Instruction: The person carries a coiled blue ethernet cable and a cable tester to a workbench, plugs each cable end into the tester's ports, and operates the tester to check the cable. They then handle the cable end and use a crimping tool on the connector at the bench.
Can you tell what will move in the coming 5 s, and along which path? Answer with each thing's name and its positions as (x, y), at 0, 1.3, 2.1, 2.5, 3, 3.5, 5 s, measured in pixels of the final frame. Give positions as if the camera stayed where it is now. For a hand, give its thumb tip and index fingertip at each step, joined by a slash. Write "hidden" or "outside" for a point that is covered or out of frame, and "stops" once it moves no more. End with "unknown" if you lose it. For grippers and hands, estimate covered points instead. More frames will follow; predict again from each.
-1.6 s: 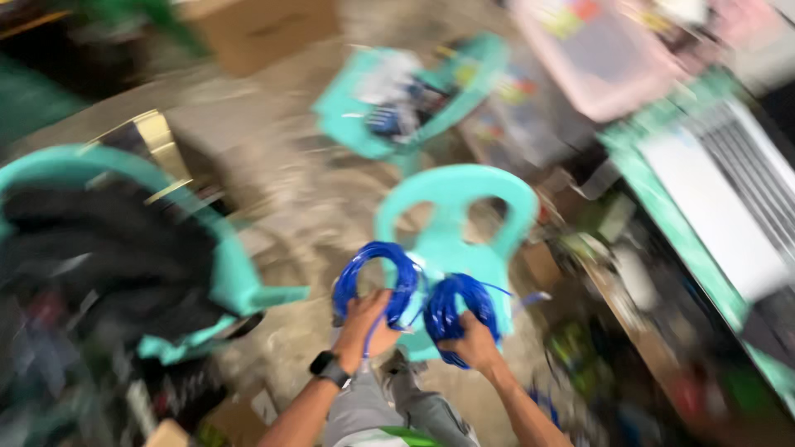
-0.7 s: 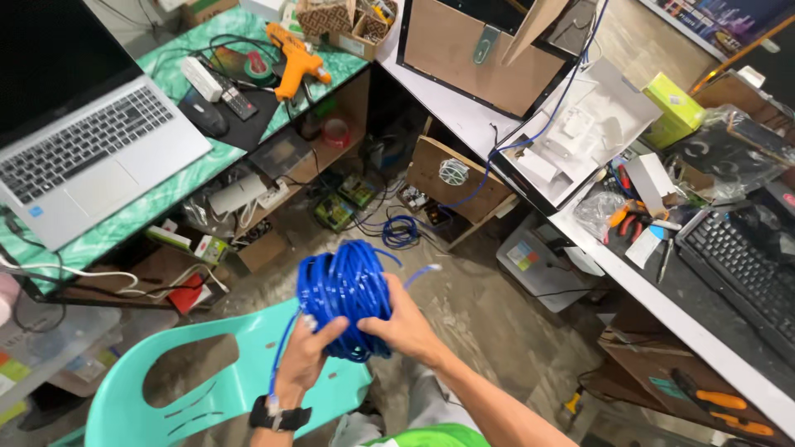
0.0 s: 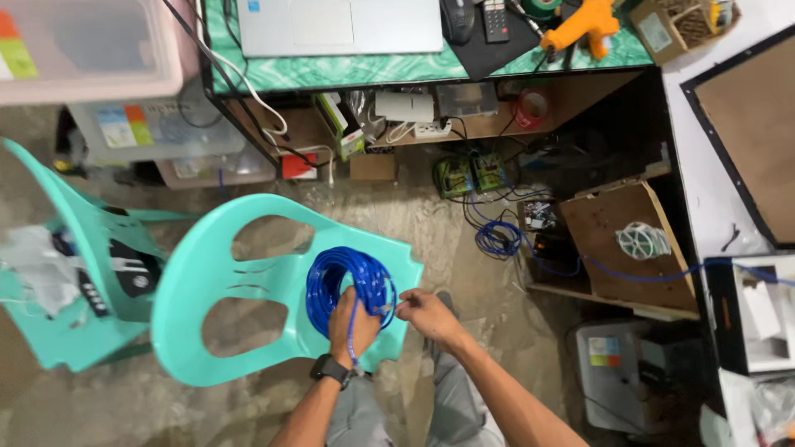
small blue ethernet cable coil: (344, 289) (361, 283) (358, 284) (357, 289) (347, 296) stops
white and green cable tester: hidden outside (532, 67) (477, 118) (412, 284) (416, 290) (424, 273)
left hand: (387, 293)/(361, 276) (410, 279)/(354, 262) (405, 297)/(386, 269) (399, 307)/(390, 282) (387, 310)/(384, 300) (381, 324)/(375, 299) (394, 295)/(394, 294)
right hand: (389, 306)/(388, 291) outside (531, 49)/outside (467, 163)/(493, 86) (401, 309)/(415, 247) (412, 291)/(415, 269) (435, 275)/(438, 256)

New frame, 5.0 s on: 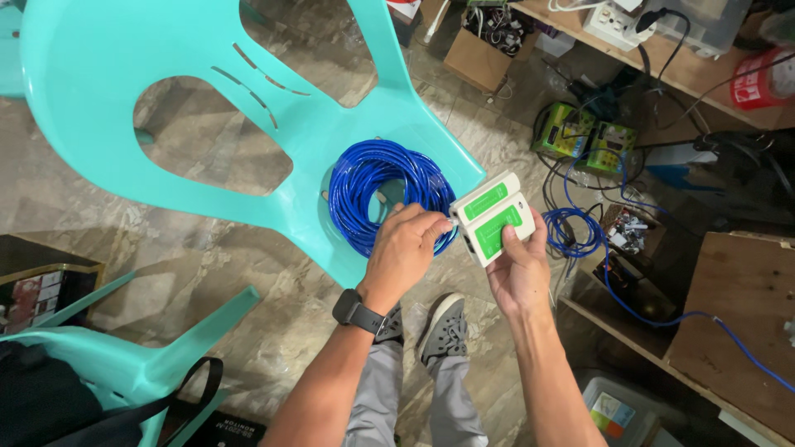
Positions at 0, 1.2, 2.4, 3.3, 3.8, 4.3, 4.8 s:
white and green cable tester: (493, 219) (500, 234) (494, 228) (481, 225) stops
left hand: (446, 223)/(444, 222) (438, 259)/(440, 254) (452, 253)/(448, 251) (443, 254)/(442, 247) (445, 257)/(441, 249) stops
right hand: (509, 229)/(525, 206) (514, 238)/(521, 221) (500, 245)/(524, 218) stops

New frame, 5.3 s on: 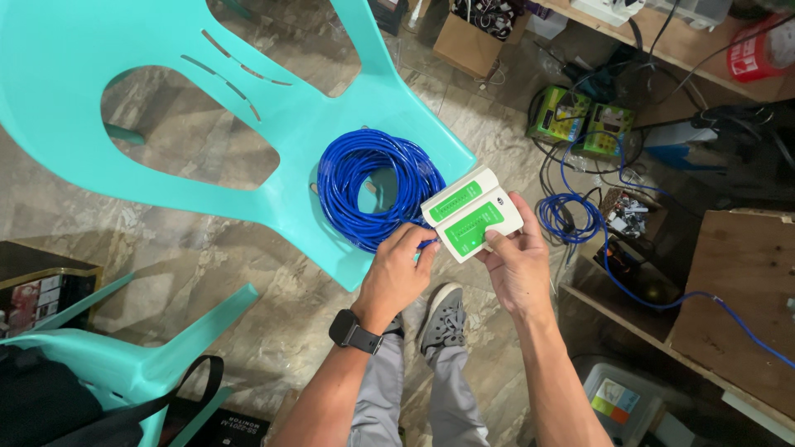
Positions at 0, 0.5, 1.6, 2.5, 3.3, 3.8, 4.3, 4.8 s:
small blue ethernet cable coil: (369, 185) (369, 185) (370, 185) (370, 182) (370, 184) (332, 168) (341, 160) (341, 160)
large blue ethernet cable coil: (396, 195) (396, 195) (396, 195) (396, 195) (396, 195) (396, 195) (390, 198) (434, 191)
white and green cable tester: (472, 214) (472, 213) (473, 211) (481, 211) (489, 178) (495, 161) (482, 158) (524, 137)
left hand: (436, 245)/(433, 236) (436, 244)/(433, 234) (439, 244)/(429, 231) (434, 218)/(428, 221) (438, 198)/(432, 196) (407, 200)/(394, 168) (429, 220)/(417, 190) (394, 185)/(377, 164)
right hand: (491, 233)/(508, 194) (492, 231)/(510, 192) (491, 231)/(510, 192) (498, 232)/(514, 188) (510, 202)/(525, 158) (511, 181)/(503, 159) (502, 168)/(483, 149) (549, 149)/(520, 119)

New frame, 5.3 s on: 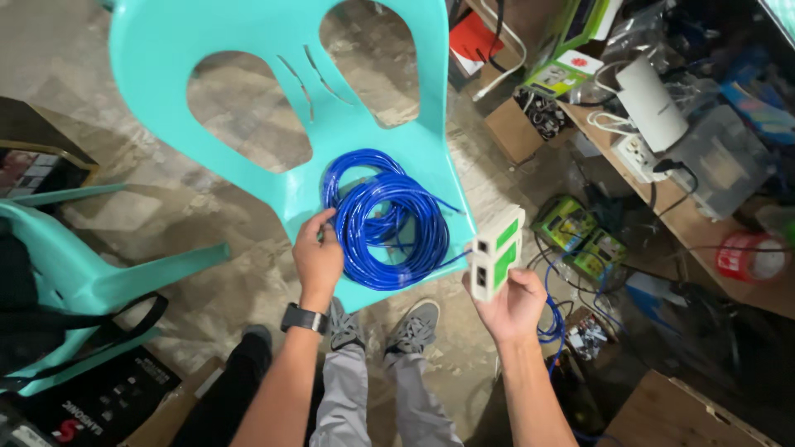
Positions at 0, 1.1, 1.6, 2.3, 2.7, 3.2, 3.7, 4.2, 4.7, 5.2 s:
large blue ethernet cable coil: (391, 231) (372, 227) (372, 225) (376, 222) (380, 216) (371, 219) (371, 222) (385, 195) (395, 189) (394, 188)
white and green cable tester: (498, 252) (485, 204) (465, 204) (470, 198) (465, 199) (471, 197) (474, 178) (500, 151) (499, 160) (499, 160)
left hand: (329, 222)/(329, 204) (422, 209)/(426, 203) (420, 185)/(418, 192) (428, 179)/(427, 194) (427, 163)/(426, 155) (448, 218)/(441, 211) (438, 206)/(439, 202) (466, 183)/(467, 174) stops
right hand: (517, 272)/(493, 238) (494, 220)/(514, 207) (477, 214)/(493, 198) (479, 208)/(498, 183) (478, 206)/(492, 188) (484, 206)/(498, 190) (491, 180)/(500, 158) (518, 162)/(529, 126) (516, 182)/(533, 143) (515, 180)/(530, 141)

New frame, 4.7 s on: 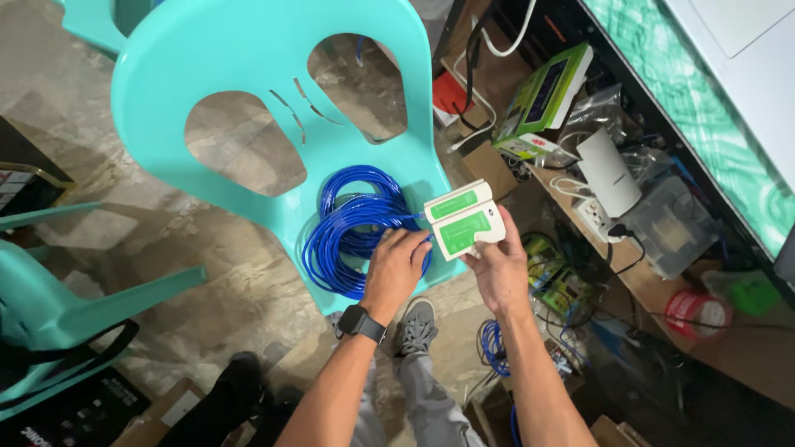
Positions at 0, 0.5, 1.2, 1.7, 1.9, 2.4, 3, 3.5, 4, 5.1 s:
left hand: (428, 244)/(427, 232) (427, 243)/(428, 235) (427, 245)/(429, 233) (427, 248)/(428, 236) (427, 248)/(428, 237) (426, 249)/(428, 237) (426, 249)/(427, 239) (418, 225)/(408, 216) (421, 214)/(412, 210) (423, 250)/(422, 239)

